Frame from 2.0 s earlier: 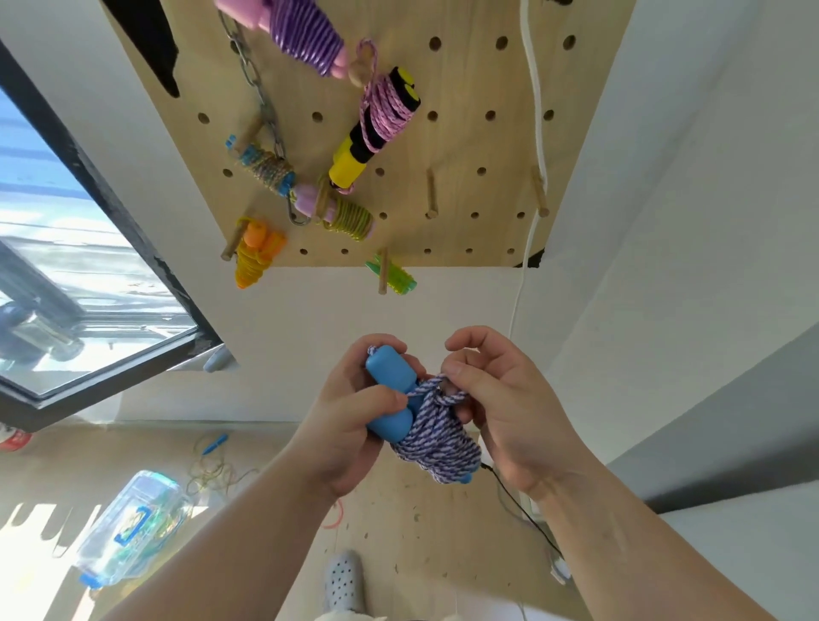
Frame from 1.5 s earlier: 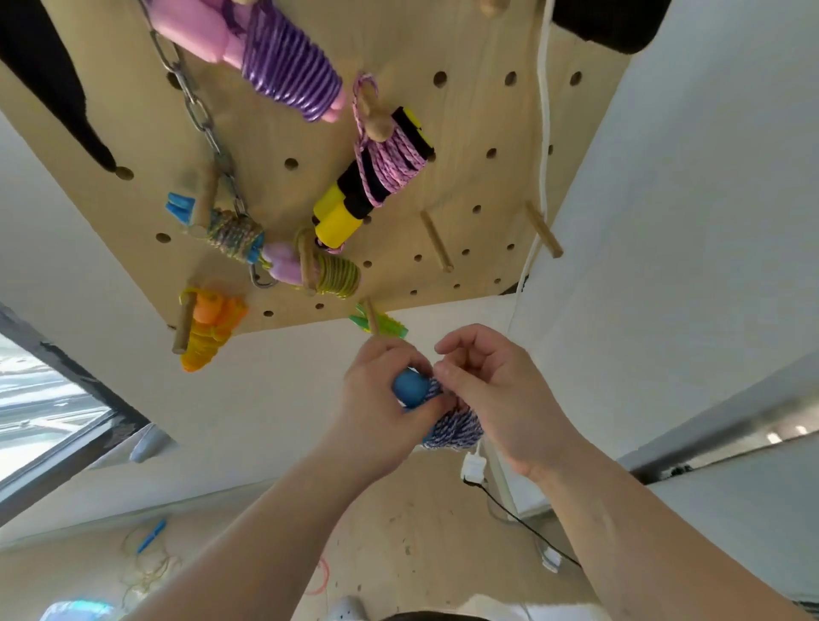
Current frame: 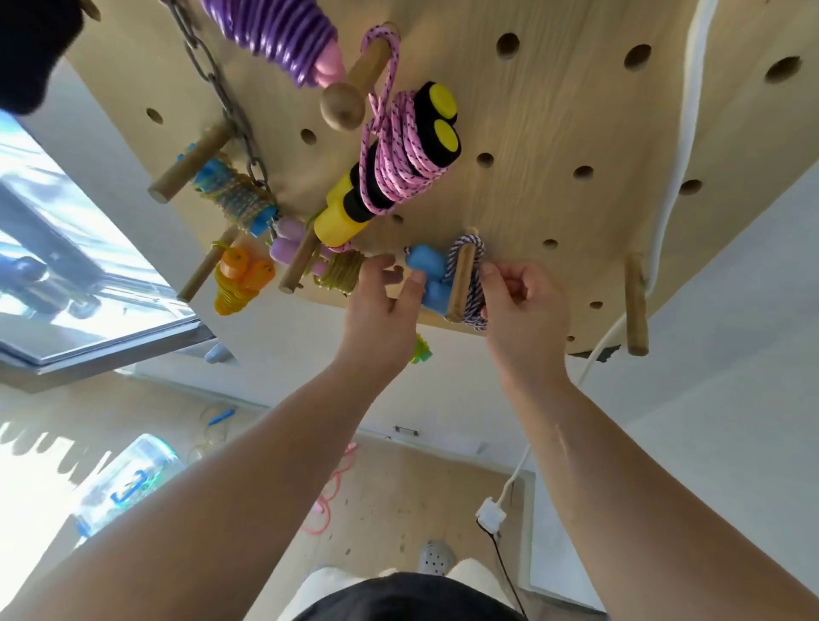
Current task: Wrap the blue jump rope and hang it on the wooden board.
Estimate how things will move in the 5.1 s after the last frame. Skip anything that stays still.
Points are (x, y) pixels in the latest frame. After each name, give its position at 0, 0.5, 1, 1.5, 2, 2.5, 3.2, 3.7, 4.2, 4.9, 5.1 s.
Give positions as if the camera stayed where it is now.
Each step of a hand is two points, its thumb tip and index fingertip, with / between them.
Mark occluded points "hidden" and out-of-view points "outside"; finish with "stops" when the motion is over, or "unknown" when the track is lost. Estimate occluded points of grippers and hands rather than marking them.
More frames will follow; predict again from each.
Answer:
blue-handled jump rope with yellowish cord: (214, 430) (214, 430) (214, 430) (214, 430) (214, 430) (218, 446) (212, 451) (140, 463) (70, 518) outside outside
left hand: (423, 270)/(404, 262) (198, 458)/(200, 453) outside (21, 455)/(21, 459) (162, 431)/(158, 431) (208, 441)/(217, 429) (201, 436)/(203, 437) (105, 461)/(101, 457) (30, 471)/(41, 448) (103, 520)/(125, 508) (221, 557)/(203, 562)
right hand: (488, 264)/(486, 277) (337, 418)/(341, 423) (95, 500)/(105, 503) (133, 406)/(141, 412) (208, 438)/(214, 443) (232, 485)/(241, 480) (222, 472)/(226, 465) (174, 467)/(165, 459) (129, 542)/(105, 534) outside outside

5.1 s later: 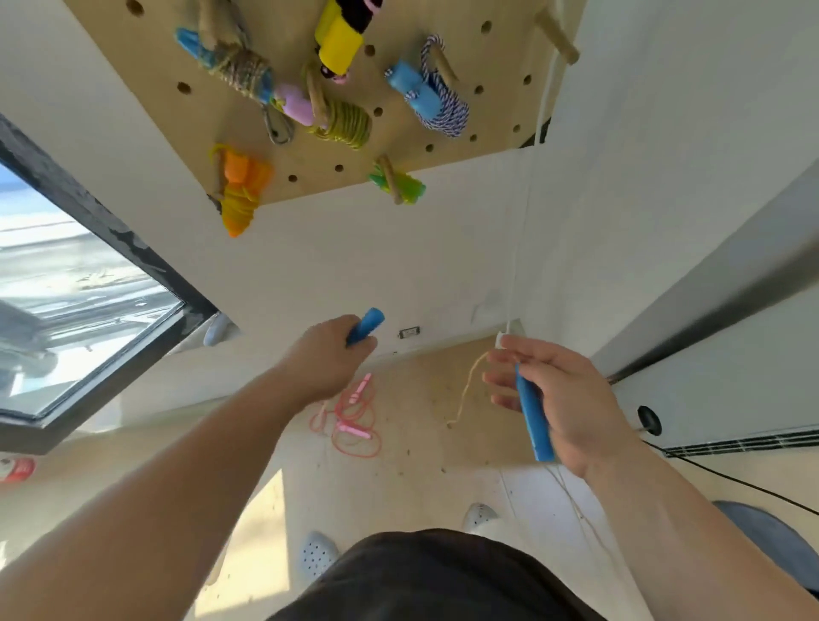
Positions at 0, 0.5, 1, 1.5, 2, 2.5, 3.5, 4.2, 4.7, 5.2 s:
blue-handled jump rope with yellowish cord: (493, 391) (495, 376) (495, 337) (502, 304) (577, 251) (598, 237) (587, 200) (597, 180) (585, 196) (604, 223)
left hand: (370, 338)/(357, 353) (506, 407)/(517, 355) (507, 380)/(509, 346) (512, 317)/(504, 300) (572, 258)/(558, 268) (588, 272)/(581, 262) (611, 163)/(591, 192) (619, 155)/(630, 157) (558, 179)/(574, 180) (632, 236)/(597, 218)
right hand: (523, 368)/(500, 348) (527, 351)/(521, 321) (511, 354)/(517, 281) (512, 264)/(538, 301) (615, 226)/(633, 254) (638, 210)/(650, 212) (604, 207)/(614, 209) (614, 185)/(571, 187) (608, 196)/(598, 199) (614, 216)/(604, 231)

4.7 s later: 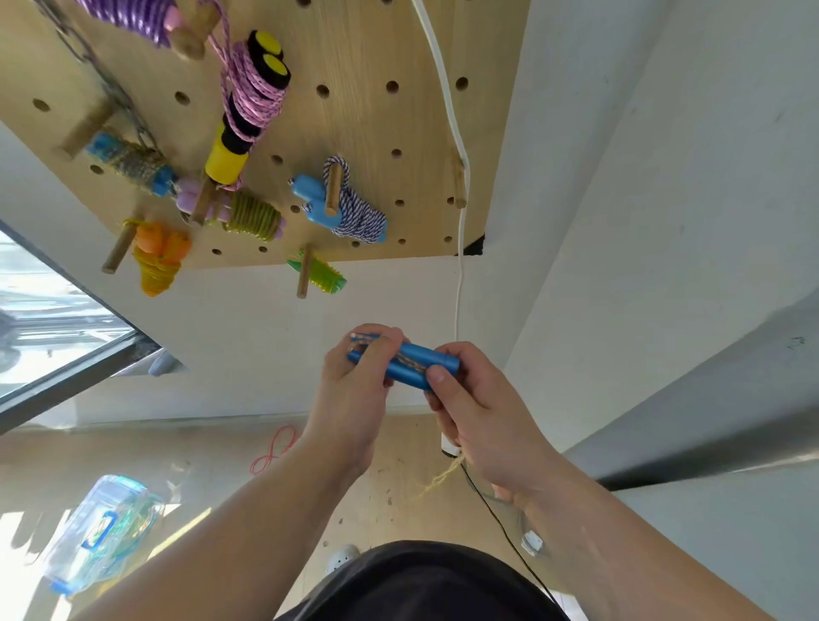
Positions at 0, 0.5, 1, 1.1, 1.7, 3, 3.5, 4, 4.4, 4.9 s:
blue-handled jump rope with yellowish cord: (407, 362) (424, 395) (430, 400) (432, 397) (439, 382) (438, 377) (463, 469) (425, 455) (386, 387) (353, 349)
left hand: (390, 335)/(403, 341) (449, 418)/(427, 384) (452, 419)/(428, 395) (455, 418)/(429, 392) (451, 399)/(430, 389) (445, 390)/(411, 388) (481, 501)/(445, 464) (438, 478)/(410, 448) (411, 406)/(375, 396) (351, 359)/(332, 359)
right hand: (431, 368)/(423, 367) (440, 388)/(430, 401) (452, 393)/(449, 374) (458, 389)/(447, 370) (484, 406)/(479, 426) (487, 408)/(484, 435) (479, 466)/(494, 488) (437, 419)/(438, 441) (408, 376)/(399, 380) (391, 377)/(393, 387)

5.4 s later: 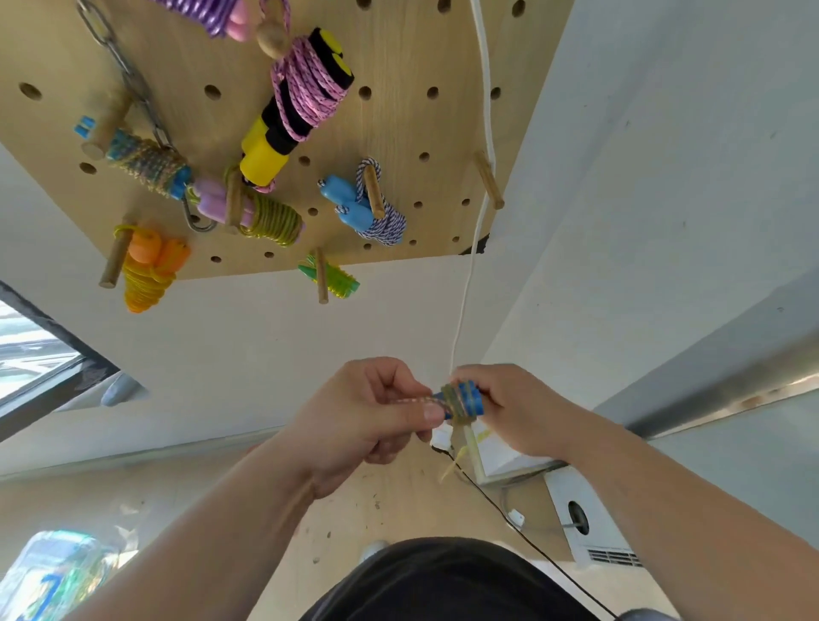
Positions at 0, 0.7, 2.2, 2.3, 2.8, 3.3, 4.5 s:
blue-handled jump rope with yellowish cord: (450, 403) (424, 362) (394, 369) (398, 358) (417, 326) (454, 442) (431, 350)
left hand: (442, 415)/(419, 410) (415, 369)/(398, 376) (409, 375)/(380, 380) (404, 363)/(379, 370) (398, 315)/(420, 327) (445, 438)/(427, 432) (424, 358)/(416, 358)
right hand: (456, 394)/(460, 415) (439, 376)/(447, 384) (412, 363)/(427, 388) (417, 365)/(418, 380) (451, 360)/(456, 369) (450, 402)/(457, 405) (438, 362)/(432, 361)

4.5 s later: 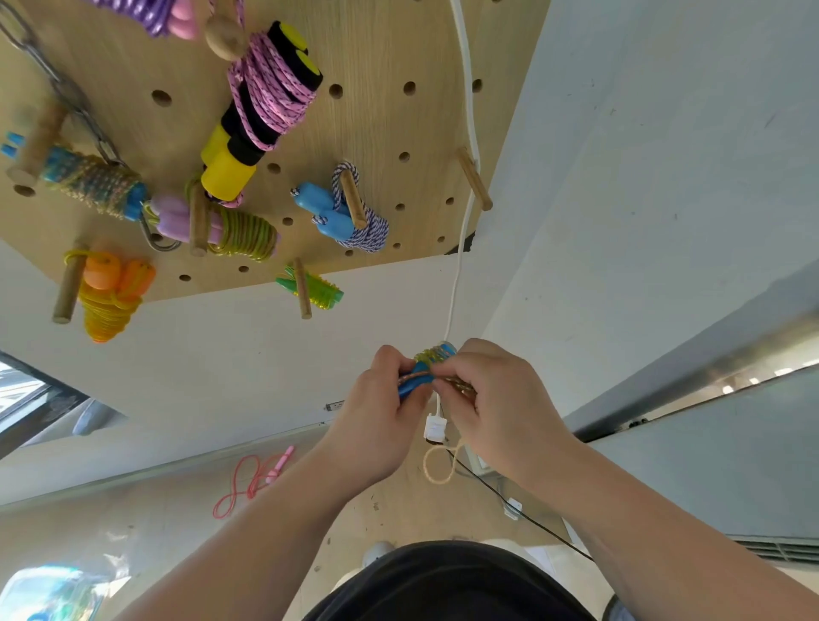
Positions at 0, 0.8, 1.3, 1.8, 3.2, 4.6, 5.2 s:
blue-handled jump rope with yellowish cord: (426, 368) (409, 337) (431, 330) (453, 391) (453, 363) (431, 349) (422, 377)
left hand: (419, 377)/(411, 376) (396, 345)/(391, 342) (399, 330)/(418, 338) (421, 378)/(420, 399) (419, 342)/(432, 372) (397, 339)/(414, 360) (404, 361)/(416, 395)
right hand: (435, 381)/(429, 380) (453, 354)/(444, 365) (464, 360)/(451, 364) (451, 401)/(472, 413) (456, 399)/(464, 415) (438, 374)/(422, 353) (432, 395)/(423, 354)

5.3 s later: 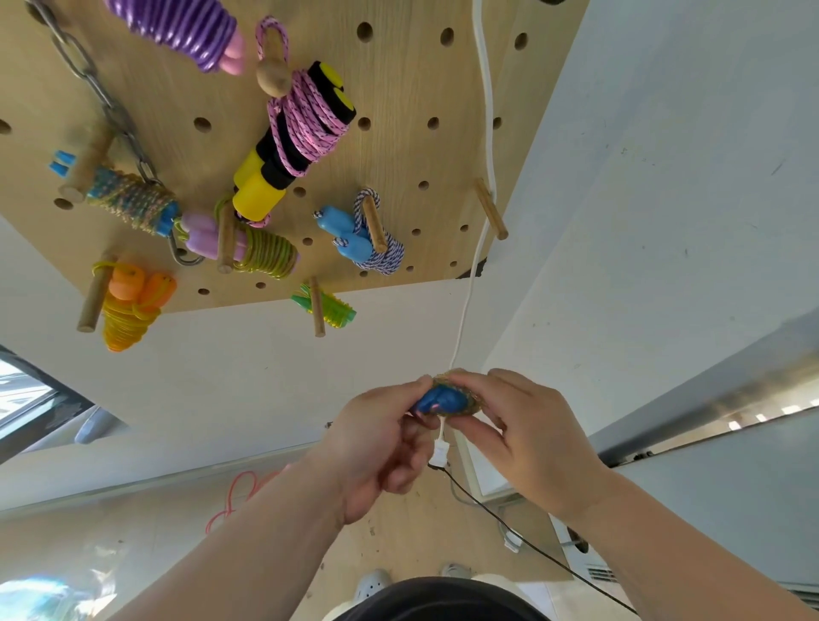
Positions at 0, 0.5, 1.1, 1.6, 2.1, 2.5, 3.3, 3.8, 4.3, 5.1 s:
blue-handled jump rope with yellowish cord: (444, 398) (466, 399) (524, 449) (565, 451) (583, 424) (562, 409) (562, 407) (565, 413) (563, 420) (554, 400)
left hand: (424, 373)/(433, 423) (476, 393)/(470, 396) (531, 451)/(527, 447) (584, 441)/(562, 438) (592, 415)/(569, 389) (562, 368)/(554, 384) (550, 374)/(575, 377) (569, 396)/(572, 395) (569, 370)/(576, 389) (551, 357)/(561, 366)
right hand: (449, 410)/(445, 374) (473, 402)/(466, 413) (546, 446)/(563, 449) (591, 436)/(594, 430) (580, 383)/(596, 400) (573, 381)/(566, 399) (575, 380)/(571, 371) (583, 374)/(585, 400) (597, 399)/(604, 407) (577, 376)/(576, 378)

